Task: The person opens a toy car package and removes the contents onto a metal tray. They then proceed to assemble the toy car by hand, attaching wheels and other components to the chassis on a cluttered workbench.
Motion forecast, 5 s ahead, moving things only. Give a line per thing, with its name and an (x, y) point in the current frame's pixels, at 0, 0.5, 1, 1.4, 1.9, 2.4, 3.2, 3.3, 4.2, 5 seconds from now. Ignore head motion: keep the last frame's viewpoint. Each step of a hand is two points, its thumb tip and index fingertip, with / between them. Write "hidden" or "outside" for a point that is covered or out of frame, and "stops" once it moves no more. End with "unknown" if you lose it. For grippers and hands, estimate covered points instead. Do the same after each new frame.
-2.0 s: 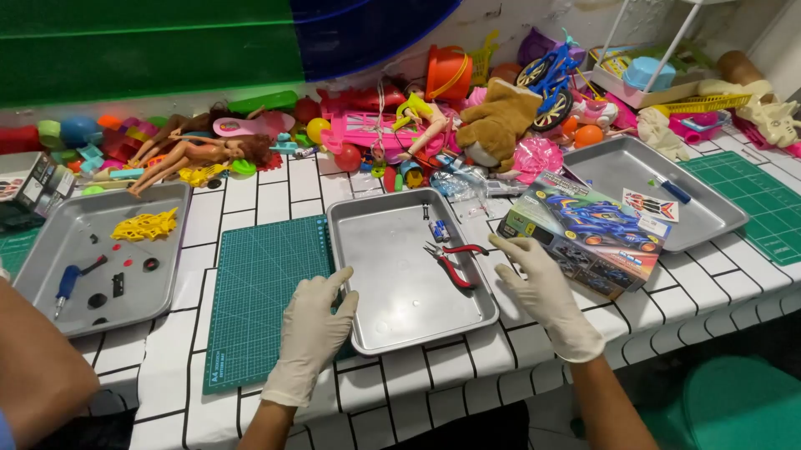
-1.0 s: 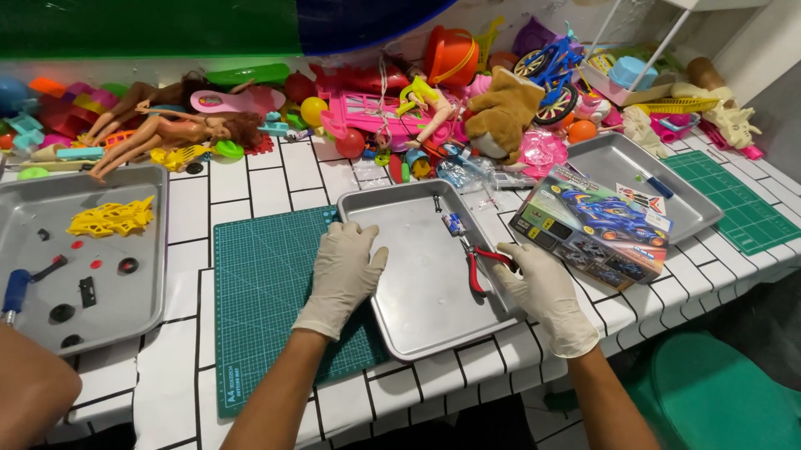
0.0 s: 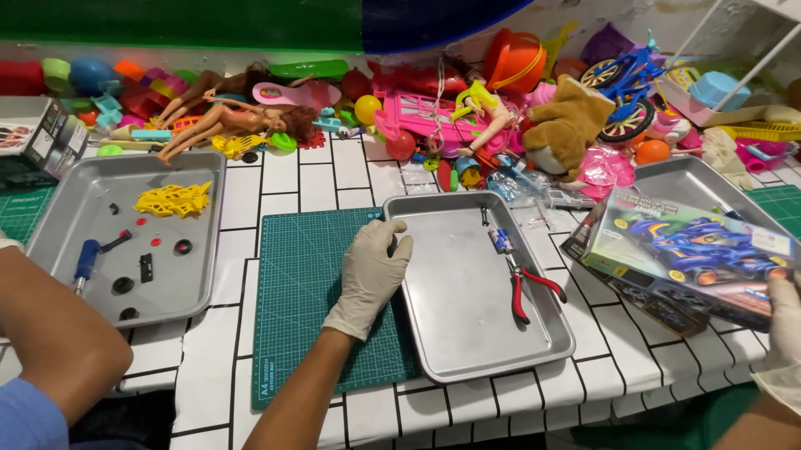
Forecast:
box lid with blue car picture: (688, 254) (462, 236) (459, 244) (468, 235) (483, 266) (482, 269) (482, 262) (482, 260) (478, 251) (331, 184)
left hand: (407, 237)/(406, 229) (400, 225)/(394, 216) (400, 232)/(393, 224) (406, 236)/(398, 230) (435, 260)/(430, 247) (439, 269)/(428, 251) (438, 265)/(428, 238) (443, 269)/(432, 236) (442, 260)/(434, 222) (380, 237)/(375, 242)
right hand: (771, 273)/(774, 271) (514, 190)/(504, 183) (521, 201)/(506, 188) (544, 195)/(516, 172) (532, 191)/(510, 191) (522, 194)/(499, 195) (544, 184)/(500, 182) (547, 182)/(502, 186) (542, 196)/(517, 195) (609, 175)/(605, 159)

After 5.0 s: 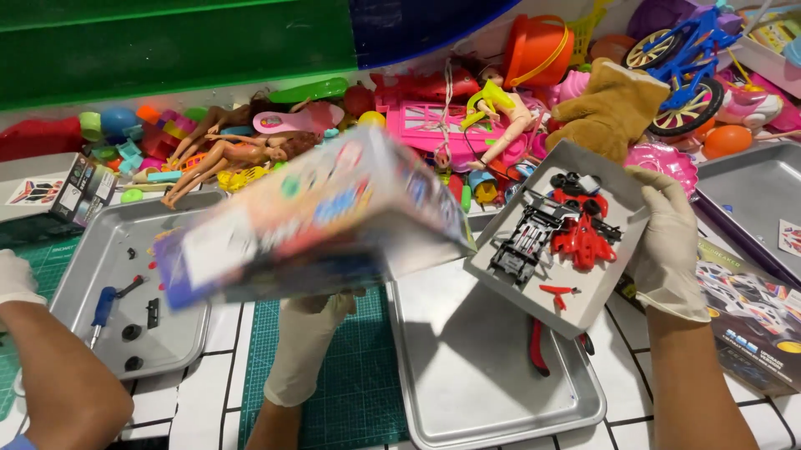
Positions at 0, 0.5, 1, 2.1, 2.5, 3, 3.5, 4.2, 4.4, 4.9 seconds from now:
box lid with blue car picture: (313, 225) (485, 347) hidden hidden hidden hidden hidden hidden hidden hidden
cardboard box base holding car parts: (561, 238) (577, 245) (491, 332) (473, 334) stops
left hand: (354, 288)/(352, 292) (397, 316)/(415, 275) (413, 302)/(410, 274) (411, 317)/(408, 270) (411, 317)/(412, 275) (408, 320)/(412, 278) (412, 318)/(413, 280) (421, 326)/(416, 300) (423, 332)/(419, 314) (428, 330)/(423, 317)
right hand: (644, 192)/(637, 173) (652, 189)/(651, 172) (510, 238)/(493, 222) (484, 243)/(468, 237) (497, 246)/(481, 239) (489, 252)/(478, 250) (488, 257)/(480, 247) (485, 255)/(476, 242) (484, 256)/(473, 246) (445, 289)/(441, 274)

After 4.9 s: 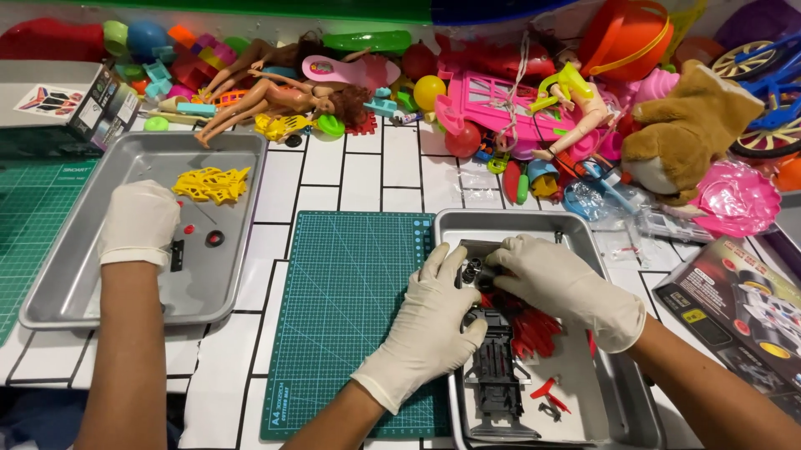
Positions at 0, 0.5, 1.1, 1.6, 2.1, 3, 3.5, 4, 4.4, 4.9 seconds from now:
small silver toy motor: (488, 269) (485, 267) (480, 290) stops
left hand: (482, 322)/(475, 307) (472, 295)/(464, 278) (488, 303)/(483, 279) (488, 294)/(480, 271) (491, 297)/(483, 270) (493, 303)/(487, 271) (486, 299)/(483, 270) (488, 300)/(484, 272) (489, 300)/(482, 283) (489, 300)/(482, 283)
right hand: (496, 280)/(491, 264) (505, 273)/(498, 266) (505, 295)/(486, 282) (499, 293)/(490, 273) (501, 293)/(490, 276) (496, 296)/(492, 277) (495, 296)/(491, 274) (498, 294)/(494, 281) stops

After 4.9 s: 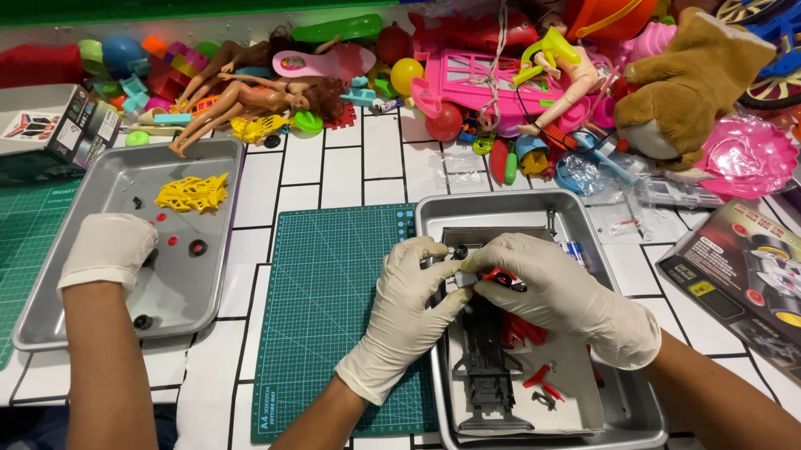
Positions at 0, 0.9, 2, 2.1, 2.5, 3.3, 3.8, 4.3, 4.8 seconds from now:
small silver toy motor: (464, 279) (464, 278) (464, 278) (464, 278) (464, 279) (446, 262) (446, 261) (443, 257) (448, 248)
left hand: (471, 290)/(463, 272) (471, 288)/(460, 273) (471, 289)/(459, 272) (471, 290)/(460, 273) (471, 290)/(460, 273) (451, 274)/(445, 251) (448, 274)/(444, 248) (446, 270)/(441, 246) (437, 267)/(435, 244)
right hand: (475, 283)/(467, 272) (475, 284)/(465, 267) (477, 284)/(466, 266) (478, 283)/(468, 268) (475, 282)/(467, 271) (466, 298)/(453, 281) (483, 272)/(489, 263) (486, 263)/(468, 255) (470, 257)/(469, 249)

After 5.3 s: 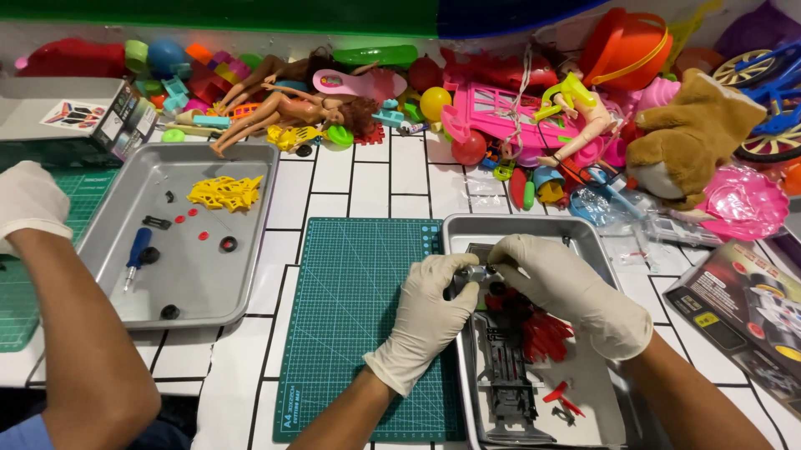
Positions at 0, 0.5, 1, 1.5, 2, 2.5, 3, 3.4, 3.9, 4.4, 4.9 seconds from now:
small silver toy motor: (477, 273) (472, 273) (476, 276) (477, 274) (477, 275) (478, 273) (484, 283) (485, 286) (489, 286) stops
left hand: (474, 286)/(479, 262) (466, 284)/(476, 267) (469, 285)/(479, 271) (470, 284)/(476, 271) (475, 284)/(481, 264) (479, 278)/(484, 258) (483, 280)/(500, 259) (483, 278)/(498, 259) (489, 275)/(500, 264) (491, 273)/(500, 274) (489, 278)/(502, 268)
right hand: (500, 270)/(496, 262) (487, 282)/(481, 271) (489, 275)/(483, 265) (486, 270)/(479, 259) (485, 275)/(480, 265) (491, 273)/(484, 265) (487, 291)/(482, 267) (488, 291)/(487, 281) (487, 294)/(483, 270) stops

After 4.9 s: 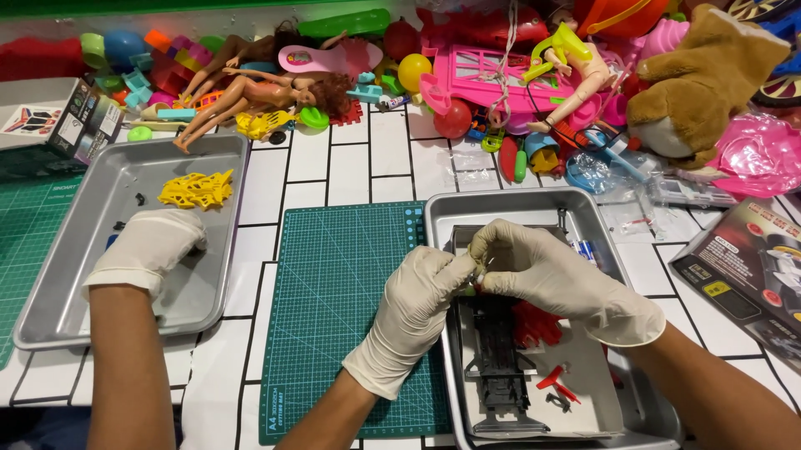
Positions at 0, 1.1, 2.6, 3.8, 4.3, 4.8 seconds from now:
left hand: (468, 267)/(481, 255) (476, 281)/(478, 250) (498, 330)/(472, 241) (500, 335)/(463, 229) (499, 326)/(473, 247) (499, 324)/(480, 257)
right hand: (466, 284)/(465, 261) (485, 279)/(457, 289) (466, 312)/(446, 264) (468, 309)/(472, 249) (463, 311)/(462, 260) (460, 311)/(457, 259)

